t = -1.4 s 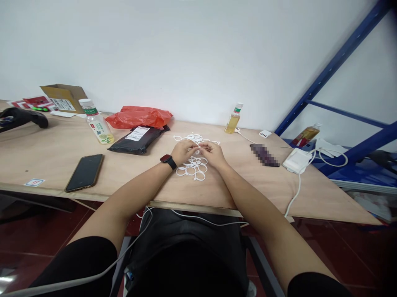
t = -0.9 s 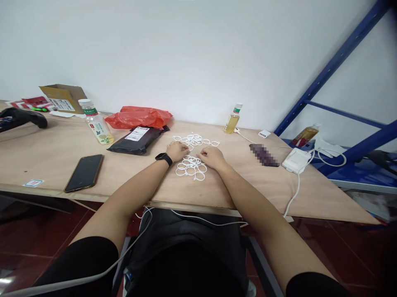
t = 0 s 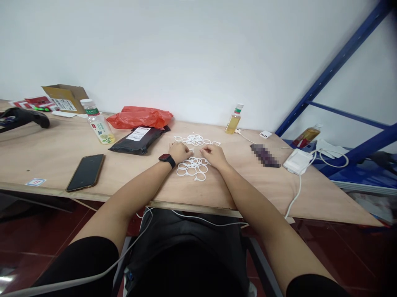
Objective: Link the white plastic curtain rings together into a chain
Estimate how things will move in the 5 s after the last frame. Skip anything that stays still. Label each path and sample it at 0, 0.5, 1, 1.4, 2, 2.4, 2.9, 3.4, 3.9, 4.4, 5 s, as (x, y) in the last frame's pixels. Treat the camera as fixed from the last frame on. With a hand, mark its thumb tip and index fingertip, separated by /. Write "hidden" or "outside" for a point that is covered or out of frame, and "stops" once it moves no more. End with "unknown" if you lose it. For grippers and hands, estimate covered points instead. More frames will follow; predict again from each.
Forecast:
white plastic curtain ring: hidden hidden (193, 147) (197, 148) (201, 152) (198, 152) (197, 151) (211, 161) stops
white plastic curtain ring: (216, 144) (216, 144) (216, 144) (216, 144) (216, 144) (216, 144) (216, 144) (216, 144) (211, 147) (208, 147) (203, 149)
left hand: (193, 152)/(188, 154) (195, 149)/(190, 150) (196, 153)/(191, 150) (197, 153)/(197, 147) (201, 156)/(200, 151) (198, 150)/(198, 151) (197, 147)/(196, 148) stops
right hand: (201, 150)/(201, 152) (201, 150)/(200, 151) (201, 150)/(200, 151) (203, 148)/(201, 146) (202, 149)/(201, 149) (200, 151)/(199, 151) (201, 148)/(199, 147) (217, 148)/(215, 144) (212, 149)/(212, 145) (208, 149)/(207, 146) (204, 146)/(202, 144)

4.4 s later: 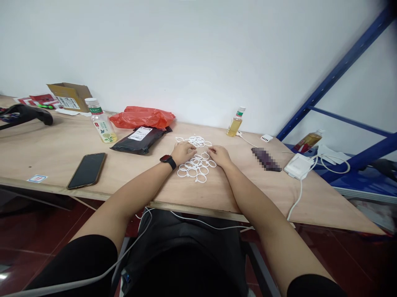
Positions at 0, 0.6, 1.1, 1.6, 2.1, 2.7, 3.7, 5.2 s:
white plastic curtain ring: (210, 149) (204, 150) (201, 142) (201, 141) (201, 141) (202, 153) hidden hidden
white plastic curtain ring: hidden hidden hidden hidden hidden (209, 143) (203, 146) (199, 153)
left hand: (196, 151)/(195, 150) (197, 149)/(197, 149) (200, 144)/(200, 144) (200, 145)/(199, 144) (201, 145)/(200, 145) (202, 154)/(203, 154) (202, 145)/(203, 145) (201, 148)/(202, 150)
right hand: (209, 151)/(208, 148) (205, 148)/(204, 146) (203, 143)/(203, 142) (202, 144)/(201, 144) (203, 144)/(201, 145) (214, 143)/(209, 141) (204, 145)/(203, 145) (205, 148)/(200, 144)

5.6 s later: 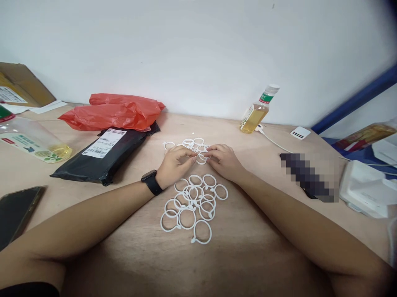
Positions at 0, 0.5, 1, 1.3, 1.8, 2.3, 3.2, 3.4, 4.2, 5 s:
white plastic curtain ring: (202, 158) (200, 155) (200, 163) (202, 166) (203, 169) (204, 172) (209, 178) (209, 179) hidden hidden
white plastic curtain ring: hidden hidden hidden hidden hidden hidden (207, 155) (207, 155) (204, 161) (202, 167)
left hand: (196, 158)/(198, 157) (199, 162)/(199, 154) (203, 166)/(203, 167) (203, 166)/(203, 169) (203, 166)/(202, 166) (203, 168)/(201, 169) (204, 177)/(203, 178) (202, 168)/(200, 172) (203, 166)/(202, 161) (201, 164)/(203, 164)
right hand: (208, 159)/(204, 155) (207, 158)/(205, 158) (205, 163)/(201, 163) (204, 164)/(203, 160) (204, 164)/(203, 164) (204, 166)/(203, 166) (208, 157)/(206, 151) (214, 156)/(207, 151) (205, 163)/(203, 167) (204, 164)/(202, 164)

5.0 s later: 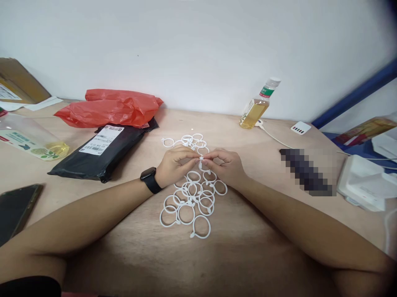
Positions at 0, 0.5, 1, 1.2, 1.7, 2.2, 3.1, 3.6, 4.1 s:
white plastic curtain ring: (201, 163) (201, 163) (198, 170) hidden hidden hidden hidden hidden hidden
white plastic curtain ring: hidden hidden (203, 151) (203, 151) (206, 145) (199, 152) (201, 162) (200, 175) hidden
left hand: (199, 159)/(202, 159) (198, 159)/(200, 160) (198, 163)/(200, 165) (198, 161)/(200, 163) (195, 154)/(196, 156) (197, 154)/(198, 149) (202, 161)/(202, 161) (202, 167)/(202, 171) (199, 159)/(199, 159)
right hand: (203, 160)/(201, 159) (203, 159)/(201, 160) (210, 150)/(204, 149) (212, 153)/(204, 149) (216, 143)/(213, 144) (201, 168)/(195, 168) (201, 159)/(202, 160) (211, 150)/(206, 145) (210, 152)/(209, 153)

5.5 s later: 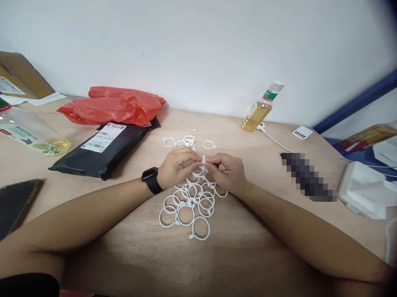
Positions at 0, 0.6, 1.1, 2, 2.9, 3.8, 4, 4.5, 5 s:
white plastic curtain ring: (208, 144) (208, 145) (204, 146) (202, 165) (198, 166) hidden hidden hidden hidden
white plastic curtain ring: hidden hidden hidden hidden (189, 143) (200, 145) (206, 153) (204, 159) (203, 161)
left hand: (203, 164)/(202, 164) (200, 162)/(203, 162) (199, 159)/(201, 156) (202, 164)/(201, 164) (194, 158)/(196, 153) (201, 167)/(206, 156) (205, 178)/(210, 166) (205, 177)/(205, 174) (201, 166)/(201, 163)
right hand: (205, 163)/(204, 164) (214, 150)/(213, 143) (213, 150)/(211, 149) (205, 161)/(201, 162) (201, 165)/(200, 164) (213, 150)/(208, 146) (215, 147)/(208, 147) (207, 162)/(205, 158) (205, 166)/(204, 165)

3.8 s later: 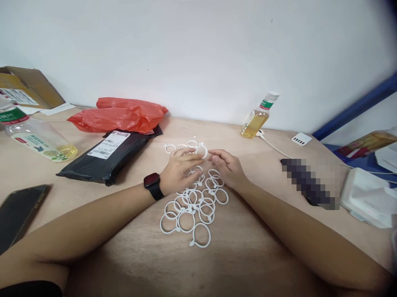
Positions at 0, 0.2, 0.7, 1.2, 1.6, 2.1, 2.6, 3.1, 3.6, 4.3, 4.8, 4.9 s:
white plastic curtain ring: (201, 152) (207, 159) (205, 166) (203, 167) (204, 169) (202, 169) (197, 170) hidden hidden hidden hidden hidden
white plastic curtain ring: hidden (182, 148) (182, 148) (182, 148) (182, 148) (182, 148) (185, 151) (194, 158) (201, 167) (204, 167) stops
left hand: (202, 173)/(206, 162) (205, 184)/(210, 172) (206, 183)/(206, 180) (202, 172)/(201, 169) (203, 173)/(202, 171) (201, 169)/(201, 168) (186, 153)/(184, 148) (190, 159)/(192, 156) (203, 170)/(202, 166) (202, 172)/(203, 171) (202, 170)/(204, 169) (203, 170)/(205, 168)
right hand: (213, 157)/(208, 152) (215, 153)/(209, 153) (208, 168)/(206, 164) (206, 172)/(204, 171) (206, 173)/(205, 174) (205, 170)/(200, 166) (203, 171)/(202, 173) (209, 162)/(208, 167) (204, 170)/(201, 167) (206, 171)/(202, 171) (206, 169)/(203, 166) (207, 165)/(204, 163)

